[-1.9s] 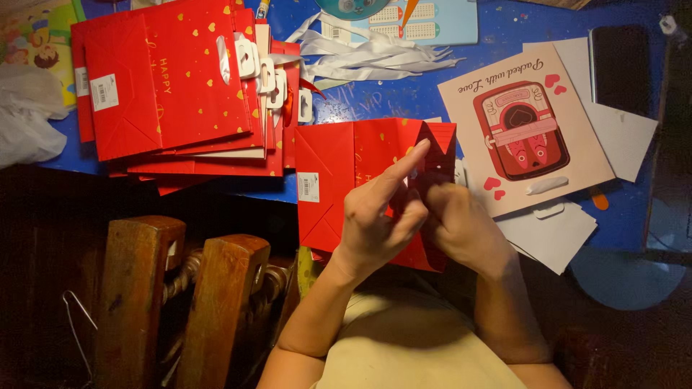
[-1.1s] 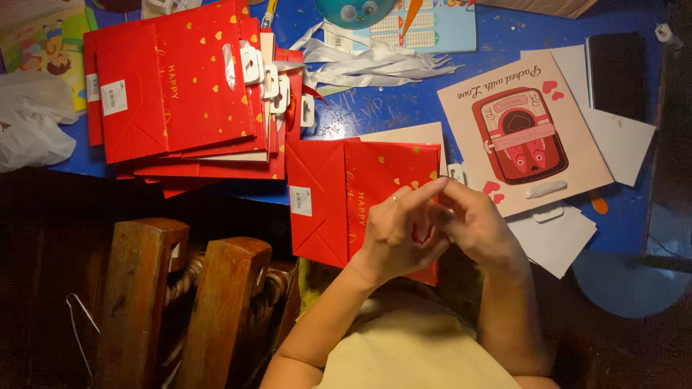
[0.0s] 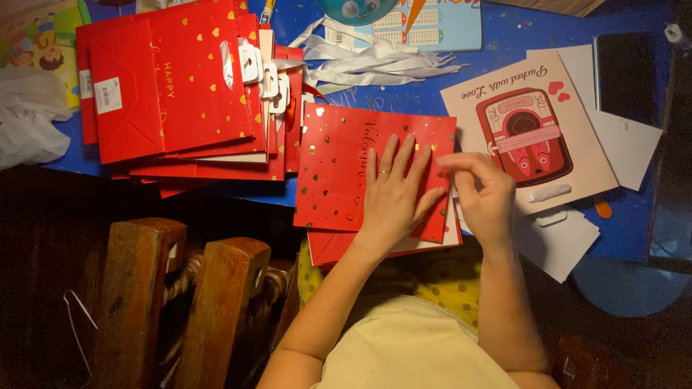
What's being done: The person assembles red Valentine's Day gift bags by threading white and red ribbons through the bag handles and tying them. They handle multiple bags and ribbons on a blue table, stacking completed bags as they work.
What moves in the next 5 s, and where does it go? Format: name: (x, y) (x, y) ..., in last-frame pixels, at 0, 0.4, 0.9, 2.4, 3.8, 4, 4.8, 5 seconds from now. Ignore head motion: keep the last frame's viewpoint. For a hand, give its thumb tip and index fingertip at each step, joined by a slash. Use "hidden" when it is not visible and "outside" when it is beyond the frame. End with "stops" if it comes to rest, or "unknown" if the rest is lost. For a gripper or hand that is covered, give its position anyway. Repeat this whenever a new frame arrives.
white ribbon: hidden (394, 71) (400, 97) (621, 149) (540, 213) (541, 215) (393, 172) (400, 175)
left hand: (439, 188)/(428, 146) (443, 188)/(425, 143) (452, 200)/(417, 150) (422, 197)/(408, 190) (421, 200)/(417, 194) (420, 199)/(416, 194) (344, 145)/(350, 140) (364, 134)/(371, 122)
right hand: (460, 168)/(445, 162) (421, 87)/(420, 75) (444, 97)/(446, 93) (689, 185)/(666, 174) (436, 205)/(437, 199) (441, 191)/(441, 187) (439, 195)/(425, 180) (444, 196)/(429, 193)

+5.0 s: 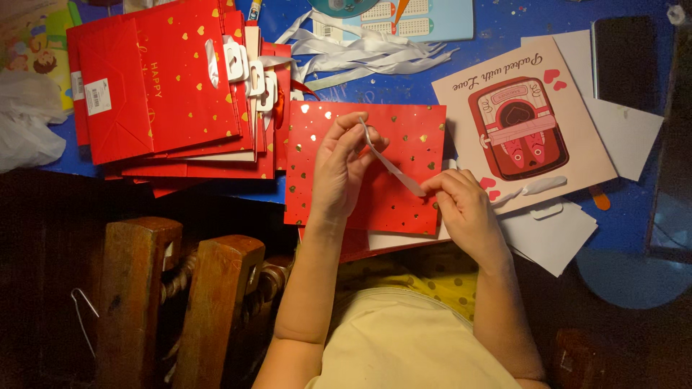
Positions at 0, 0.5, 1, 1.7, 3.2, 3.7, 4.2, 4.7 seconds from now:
red Valentine's Day gift bag: (368, 170) (361, 168) (358, 167) (366, 171) (357, 168) (356, 182) (355, 185) (386, 174)
white ribbon: (394, 170) (404, 194) (403, 197) (397, 170) (417, 170) (428, 176) (439, 181) (451, 187)
left hand: (356, 129)/(362, 117) (407, 151)/(411, 144) (412, 156)/(410, 150) (384, 136)/(397, 132) (416, 173)/(415, 142) (398, 207)/(410, 170) (406, 215)/(410, 189) (454, 245)/(462, 222)
right hand: (438, 190)/(424, 188) (439, 174)/(445, 143) (432, 163)/(431, 144) (439, 153)/(440, 152) (443, 214)/(439, 172) (411, 223)/(394, 200) (448, 211)/(436, 171) (472, 203)/(468, 182)

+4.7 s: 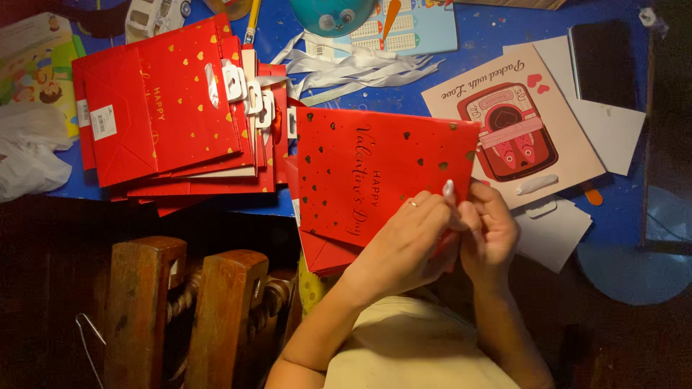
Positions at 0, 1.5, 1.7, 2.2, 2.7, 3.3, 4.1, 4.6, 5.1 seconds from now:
red Valentine's Day gift bag: (384, 182) (530, 134) stops
pink Packed with Love gift bag: (330, 251) (330, 251) (330, 251) (330, 251) (330, 251) (330, 251) (357, 199) stops
white ribbon: (448, 191) (571, 186) stops
white ribbon: hidden (348, 90) (357, 97) (389, 136) (418, 167) (434, 170) (619, 165) (534, 171) (512, 158)
left hand: (454, 247)/(460, 223) (442, 194)/(427, 167) (442, 194)/(433, 171) (419, 171)/(422, 160) (392, 162)/(400, 156) (390, 164)/(397, 156) (435, 194)/(410, 162) (422, 209)/(401, 173) (419, 224)/(409, 184)
right hand: (469, 205)/(464, 185) (399, 101)/(409, 68) (403, 103)/(411, 95) (429, 165)/(429, 158) (492, 186)/(491, 183) (539, 183)/(537, 177) (690, 226)/(690, 223) (428, 198)/(430, 194) (426, 209)/(429, 204)

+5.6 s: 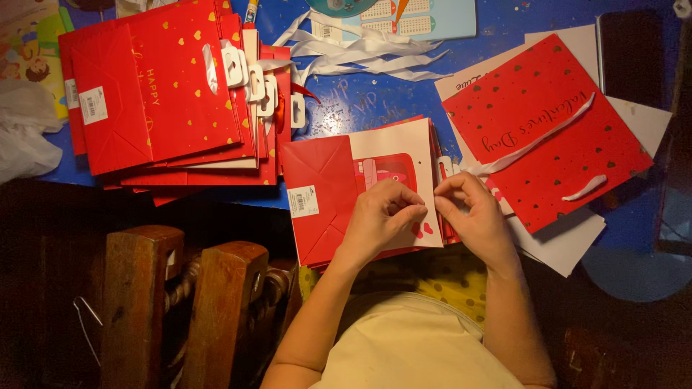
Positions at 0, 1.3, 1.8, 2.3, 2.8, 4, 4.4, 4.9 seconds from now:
pink Packed with Love gift bag: (361, 191) (371, 192) stops
white ribbon: (519, 155) (384, 182) (388, 183) (386, 188) (411, 221) (408, 215) (398, 190) (413, 191)
left hand: (421, 209)/(416, 205) (324, 159)/(327, 150) (329, 151)/(333, 142) (338, 148)/(343, 135) (419, 175)/(422, 168) (410, 170)/(411, 147) (417, 202)/(410, 157) (410, 200)/(409, 166)
right hand: (436, 198)/(440, 189) (428, 208)/(424, 196) (426, 212)/(433, 204) (424, 225)/(431, 221) (474, 191)/(470, 172) (447, 167)/(443, 166) stops

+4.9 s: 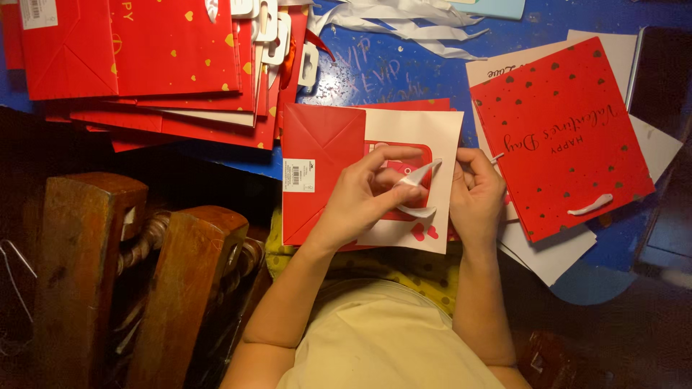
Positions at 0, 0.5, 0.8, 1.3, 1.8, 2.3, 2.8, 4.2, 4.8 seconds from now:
pink Packed with Love gift bag: (371, 177) (371, 176) (370, 176) (368, 174) (364, 177) (365, 179) (366, 192) (388, 147) (386, 146)
white ribbon: (413, 179) (411, 176) (431, 177) (436, 174) (425, 175) (420, 183) (414, 195) hidden hidden
white ribbon: hidden hidden hidden hidden hidden hidden hidden (437, 47) (517, 57)
left hand: (411, 189)/(415, 153) (397, 154)/(416, 135) (416, 167)/(424, 139) (450, 193)/(433, 144) (430, 195)/(431, 143) (414, 219)/(418, 162) (410, 221)/(422, 165) (418, 182)/(424, 168) (474, 166)/(444, 114)
right hand: (451, 159)/(446, 159) (475, 157)/(472, 155) (518, 161)/(510, 157) (528, 175)/(527, 168) (459, 223)/(457, 174) (433, 207)/(431, 192) (451, 197)/(462, 185) (475, 60)/(481, 46) (555, 89)/(557, 87)

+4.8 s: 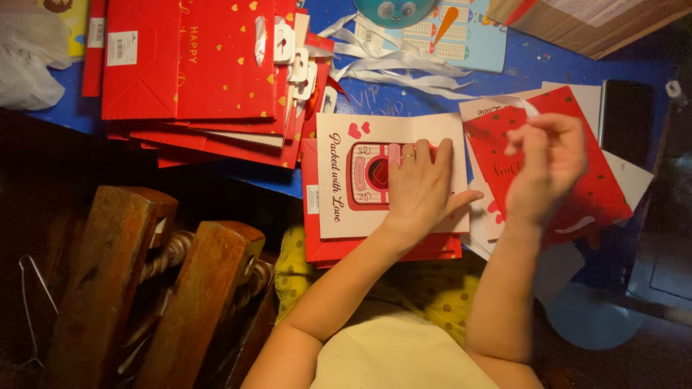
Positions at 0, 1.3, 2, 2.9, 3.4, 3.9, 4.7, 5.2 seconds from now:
pink Packed with Love gift bag: (391, 175) (381, 176) (383, 177) (380, 178) stops
white ribbon: (503, 100) (519, 195) (513, 189) (402, 182) (401, 178) (413, 182) (422, 199) (415, 187)
left hand: (472, 193)/(443, 147) (418, 204)/(419, 199) (426, 205)/(423, 203) (350, 156)/(349, 163) (346, 155)/(346, 161) (367, 160)/(364, 166) (374, 176)/(379, 174) (374, 169)/(384, 169)
right hand: (537, 127)/(539, 124) (434, 207)/(439, 201) (438, 208)/(446, 186) (435, 212)/(443, 192) (430, 206)/(437, 194) (425, 190)/(437, 191) (435, 202)/(445, 201) (434, 200)/(444, 202)

